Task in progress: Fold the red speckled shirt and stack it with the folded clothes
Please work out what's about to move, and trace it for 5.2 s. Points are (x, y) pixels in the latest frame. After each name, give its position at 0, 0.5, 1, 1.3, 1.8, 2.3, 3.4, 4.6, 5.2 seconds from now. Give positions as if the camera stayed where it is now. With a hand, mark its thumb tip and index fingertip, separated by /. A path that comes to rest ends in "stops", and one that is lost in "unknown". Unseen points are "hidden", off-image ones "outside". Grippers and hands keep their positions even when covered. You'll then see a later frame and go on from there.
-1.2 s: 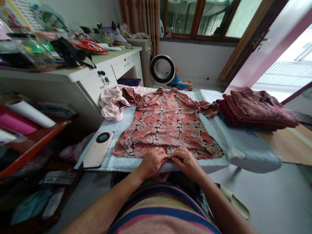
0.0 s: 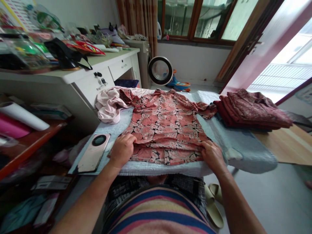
left hand: (131, 143)/(136, 143) (121, 151)/(129, 151) (121, 152)/(128, 151) (147, 153)/(151, 151) (144, 142)/(146, 138) (148, 129)/(148, 127) (140, 107)/(139, 109) (133, 109)/(133, 110) (134, 109)/(133, 107)
right hand: (204, 149)/(198, 146) (209, 154)/(202, 152) (214, 157)/(208, 156) (209, 152)/(204, 152) (193, 147)/(189, 148) (185, 140)/(182, 141) unknown

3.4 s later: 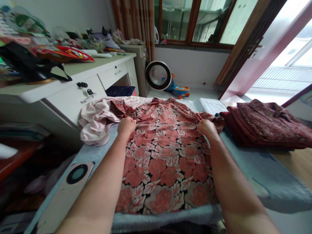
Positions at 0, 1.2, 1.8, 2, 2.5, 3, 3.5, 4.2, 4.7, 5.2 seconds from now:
left hand: (134, 121)/(134, 123) (126, 124)/(127, 125) (128, 124)/(127, 121) (127, 124)/(126, 122) unknown

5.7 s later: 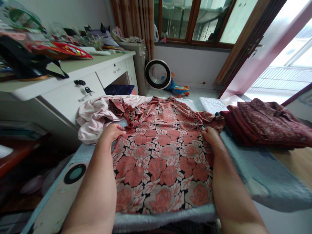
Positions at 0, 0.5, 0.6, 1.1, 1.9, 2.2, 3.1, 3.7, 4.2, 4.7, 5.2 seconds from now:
left hand: (125, 133)/(123, 131) (123, 125)/(123, 125) (131, 122)/(130, 122) (143, 128)/(140, 123) (143, 128)/(141, 122) (143, 128)/(141, 122) (143, 128)/(142, 123) (143, 126)/(141, 123) (158, 119)/(157, 116) (160, 118)/(159, 116) (169, 124)/(168, 116)
right hand: (202, 132)/(203, 134) (203, 128)/(204, 128) (200, 126)/(199, 126) (189, 128)/(190, 125) (189, 128)/(190, 125) (189, 128)/(190, 125) (165, 121)/(162, 122) (166, 118)/(167, 117) (166, 120)/(168, 116) (176, 117)/(174, 117) (178, 116)/(179, 116)

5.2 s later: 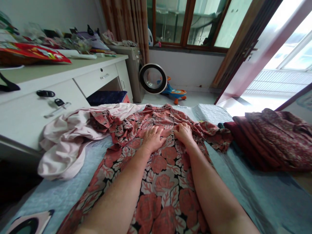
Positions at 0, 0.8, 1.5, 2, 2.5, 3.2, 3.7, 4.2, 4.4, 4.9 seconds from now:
right hand: (176, 129)/(176, 128) (186, 128)/(184, 128) (195, 127)/(192, 128) (197, 130)/(195, 129) (200, 128)/(199, 126) (189, 126)/(188, 126) (193, 125)/(190, 121) (184, 126)/(180, 125) (184, 128)/(184, 125) (184, 125)/(181, 124)

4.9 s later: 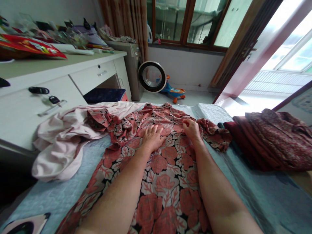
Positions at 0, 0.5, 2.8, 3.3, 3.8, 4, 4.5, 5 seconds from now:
red floral shirt: (159, 169) (159, 169) (162, 165) (162, 163) (162, 162) (162, 162) (162, 165) (161, 168)
right hand: (184, 124)/(181, 123) (185, 127)/(183, 126) (184, 110)/(184, 110) (180, 108)/(179, 105) (177, 108)/(176, 106) (176, 111)/(176, 109) (184, 119)/(184, 116) (183, 132)/(182, 128)

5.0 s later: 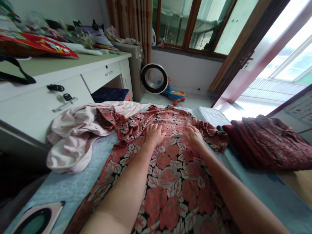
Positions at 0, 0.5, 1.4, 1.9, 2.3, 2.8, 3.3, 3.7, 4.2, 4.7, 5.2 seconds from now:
red floral shirt: (164, 166) (160, 167) (160, 170) (160, 166) (162, 164) (163, 166) (163, 163) (162, 164) (161, 163) stops
left hand: (164, 133)/(162, 129) (164, 133)/(162, 129) (160, 131)/(161, 131) (157, 129)/(158, 129) (153, 129)/(157, 128) (153, 128)/(156, 127) (139, 114)/(138, 116) (144, 120)/(142, 120) (140, 110)/(141, 110) (139, 111)/(140, 110) (141, 113)/(140, 110)
right hand: (185, 133)/(184, 129) (197, 154)/(194, 148) (205, 173)/(199, 166) (162, 132)/(158, 129) (161, 134)/(158, 131) stops

